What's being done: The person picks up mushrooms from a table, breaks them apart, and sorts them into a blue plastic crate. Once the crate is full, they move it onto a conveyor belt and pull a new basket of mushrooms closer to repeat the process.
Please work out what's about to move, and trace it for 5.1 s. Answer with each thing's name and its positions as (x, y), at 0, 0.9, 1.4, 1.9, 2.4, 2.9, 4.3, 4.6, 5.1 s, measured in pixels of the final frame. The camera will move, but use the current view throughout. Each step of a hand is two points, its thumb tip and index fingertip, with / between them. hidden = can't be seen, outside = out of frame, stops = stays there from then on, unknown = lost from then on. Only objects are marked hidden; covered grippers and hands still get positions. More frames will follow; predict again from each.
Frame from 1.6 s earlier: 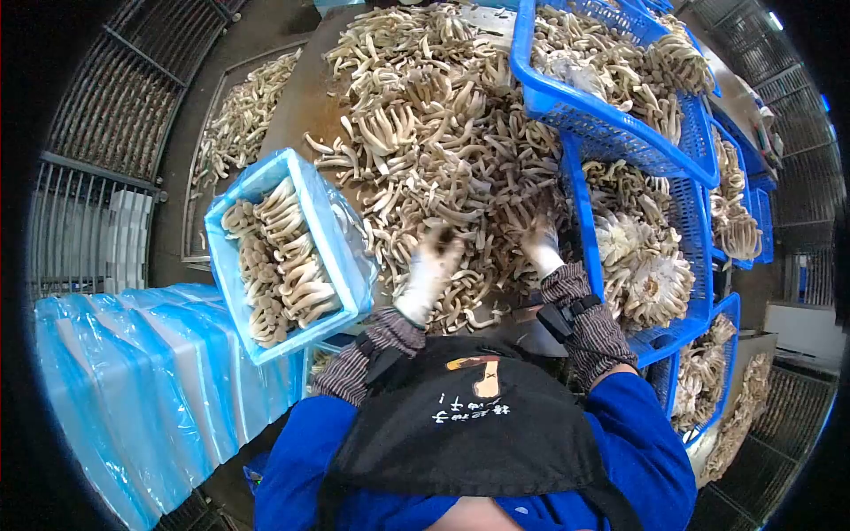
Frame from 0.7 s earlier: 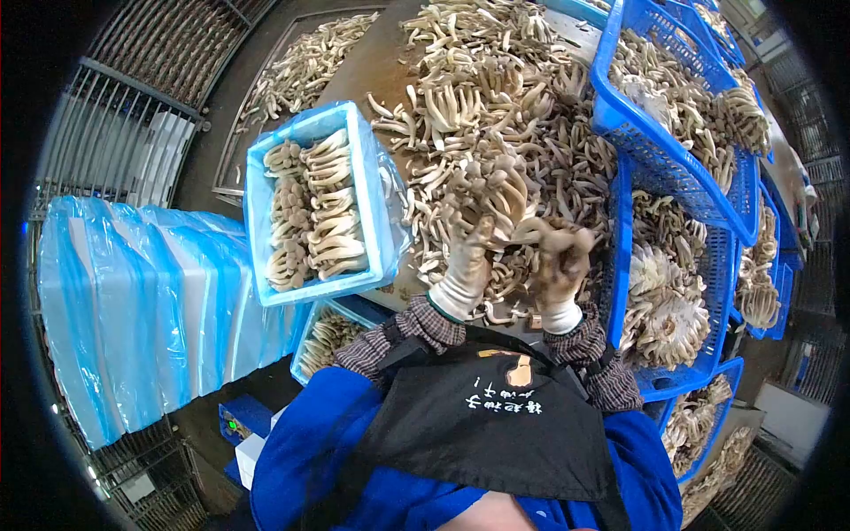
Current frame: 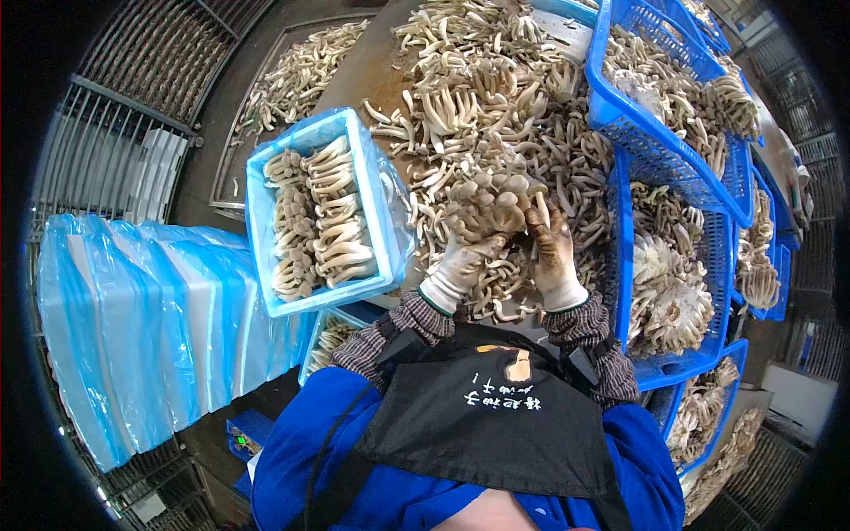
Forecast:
beige mushroom cluster: (489, 207) hidden hidden (443, 226) (452, 238) hidden (422, 254) (448, 226) (475, 194)
left hand: (501, 241)/(493, 202) (451, 238)/(465, 220) (460, 235)/(465, 218) (458, 241)/(466, 226) (451, 251)/(457, 238) (457, 261)/(466, 248) (432, 273)/(434, 250) (439, 243)/(448, 219) (481, 232)/(478, 203)
right hand: (525, 224)/(527, 196) (332, 228)/(321, 221) (340, 223)/(330, 214) (383, 170)/(379, 153) (398, 153)/(395, 142) (322, 211)/(320, 196) (362, 200)/(354, 179) (487, 244)/(491, 217) (520, 213)/(527, 192)

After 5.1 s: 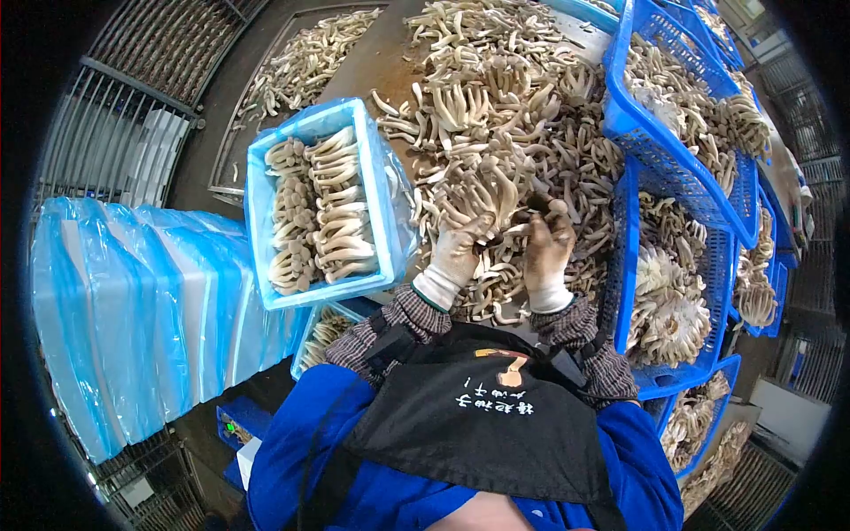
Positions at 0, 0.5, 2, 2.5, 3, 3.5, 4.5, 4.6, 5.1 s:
beige mushroom cluster: (483, 196) (489, 191) (539, 200) (505, 223) (513, 228) (388, 212) (297, 238) (280, 239) (321, 225)
left hand: (487, 235)/(486, 206) (481, 207)/(491, 200) (533, 231)/(513, 180) (482, 212)/(511, 205) (505, 260)/(493, 204) (387, 238)/(364, 191) (280, 236)/(280, 223) (268, 239)/(268, 227) (320, 227)/(325, 217)
right hand: (529, 220)/(537, 199) (530, 210)/(530, 195) (558, 223)/(572, 192) (537, 241)/(530, 206) (521, 257)/(535, 220) (400, 269)/(413, 215) (325, 213)/(325, 197) (320, 201)/(324, 172) (323, 190)/(321, 168)

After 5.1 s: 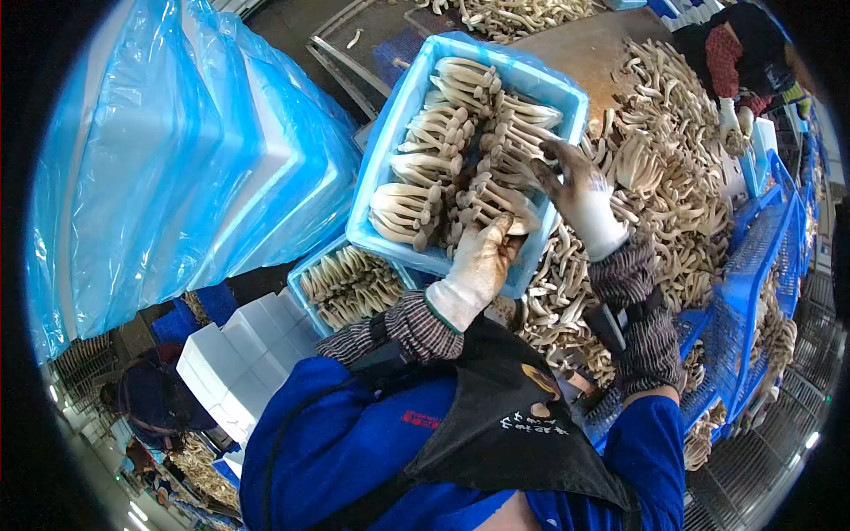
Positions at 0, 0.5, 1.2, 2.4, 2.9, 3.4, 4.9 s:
beige mushroom cluster: (497, 204) (500, 231) (488, 223) stops
large round-capped mushroom cluster: hidden hidden (687, 421) (690, 400) (696, 421) (686, 339) (636, 332)
left hand: (505, 213)/(510, 201) (509, 236)/(512, 210) (556, 185)/(569, 146) (632, 400)/(649, 384) (663, 436)/(680, 395) (643, 351)/(674, 312) (592, 268)/(619, 269)
right hand: (535, 178)/(543, 150) (523, 225)/(522, 202) (664, 403)/(676, 399) (670, 396)/(690, 388) (680, 425)/(688, 410) (672, 370)/(685, 331) (652, 310)/(662, 299)

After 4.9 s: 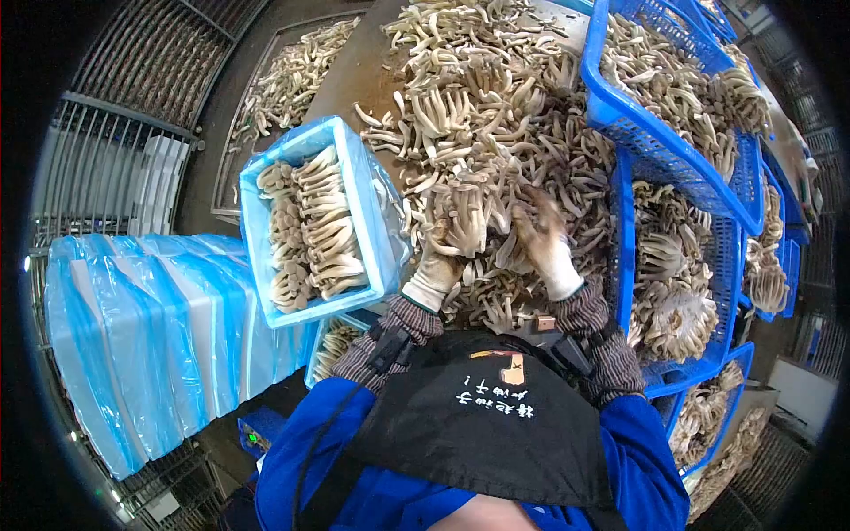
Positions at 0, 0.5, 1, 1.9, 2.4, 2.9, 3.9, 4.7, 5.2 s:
large round-capped mushroom cluster: (511, 246) (509, 250) (528, 250) hidden hidden (513, 247) (525, 219) (519, 209) (497, 237)
long-stemmed mushroom clump: (462, 212) (452, 204) (447, 217) (530, 254) (473, 205) (450, 204) (448, 200) (457, 224) (427, 224)
left hand: (444, 226)/(462, 207) (436, 216)/(456, 191) (463, 235)/(466, 201) (508, 251)/(528, 251) (482, 239)/(452, 200) (443, 221)/(454, 204) (465, 220)/(456, 193) (466, 228)/(463, 201) (437, 229)/(433, 217)
right hand: (515, 212)/(528, 192) (522, 206)/(517, 197) (576, 243)/(569, 227) (572, 386)/(582, 375) (479, 260)/(503, 226) (521, 224)/(524, 214) (526, 219)/(524, 197) (497, 223)/(501, 196) (498, 209)/(486, 204)

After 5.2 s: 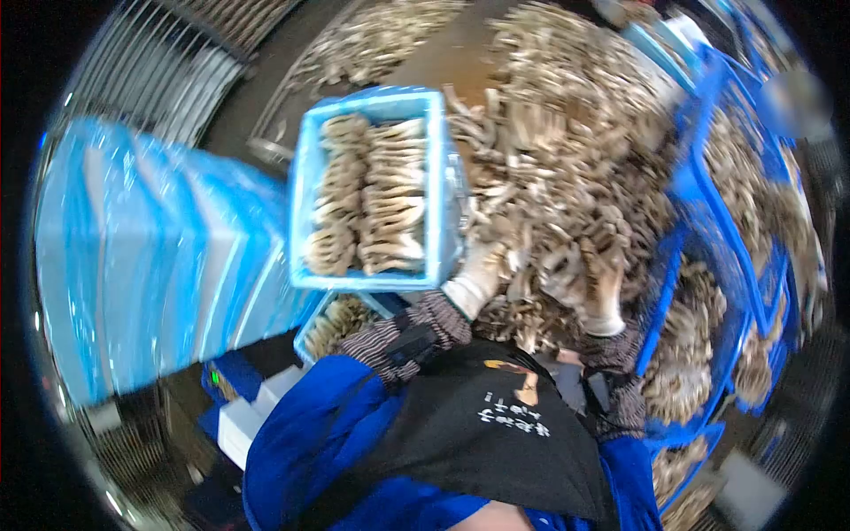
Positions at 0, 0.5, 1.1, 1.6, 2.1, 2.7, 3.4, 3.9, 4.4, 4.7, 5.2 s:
large round-capped mushroom cluster: (568, 269) hidden hidden hidden hidden hidden hidden (577, 283) (603, 282) (612, 288) (636, 290)
long-stemmed mushroom clump: (502, 232) (505, 259) (486, 248) (501, 243) (545, 255) (550, 229) (555, 221) hidden hidden hidden hidden
left hand: (511, 241)/(509, 228) (507, 275)/(501, 250) (495, 267)/(501, 256) (512, 257)/(513, 236) (548, 258)/(564, 256) (556, 253)/(561, 251) (555, 241)/(556, 235) (550, 245)/(549, 212) (597, 312)/(600, 282) (600, 301)/(601, 275) (588, 295)/(584, 253)
right hand: (586, 246)/(575, 237) (403, 139)/(390, 110) (410, 144)/(393, 114) (529, 224)/(547, 202) (583, 293)/(586, 270) (570, 264)/(579, 250) (555, 265)/(560, 243) (632, 268)/(627, 256) (585, 320)/(608, 291) (601, 320)/(629, 297) (632, 299)/(639, 269)

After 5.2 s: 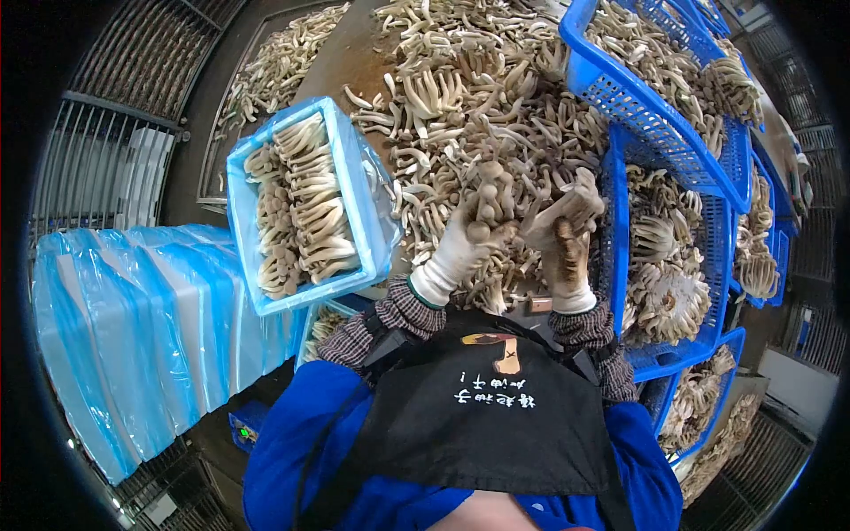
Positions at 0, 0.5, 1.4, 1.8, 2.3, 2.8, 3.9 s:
large round-capped mushroom cluster: (563, 212) (557, 212) (542, 185) (508, 200) (393, 201) (244, 175) (261, 173)
left hand: (513, 234)/(499, 193) (488, 202)/(482, 184) (546, 222)/(535, 168) (509, 207)/(518, 197) (395, 212)/(395, 190) (244, 199)/(243, 175) (446, 306)/(441, 293)
right hand: (560, 222)/(565, 189) (548, 225)/(547, 202) (541, 211)/(550, 182) (552, 201)/(547, 188) (556, 217)/(561, 199) (518, 245)/(518, 233) (491, 300)/(505, 283)

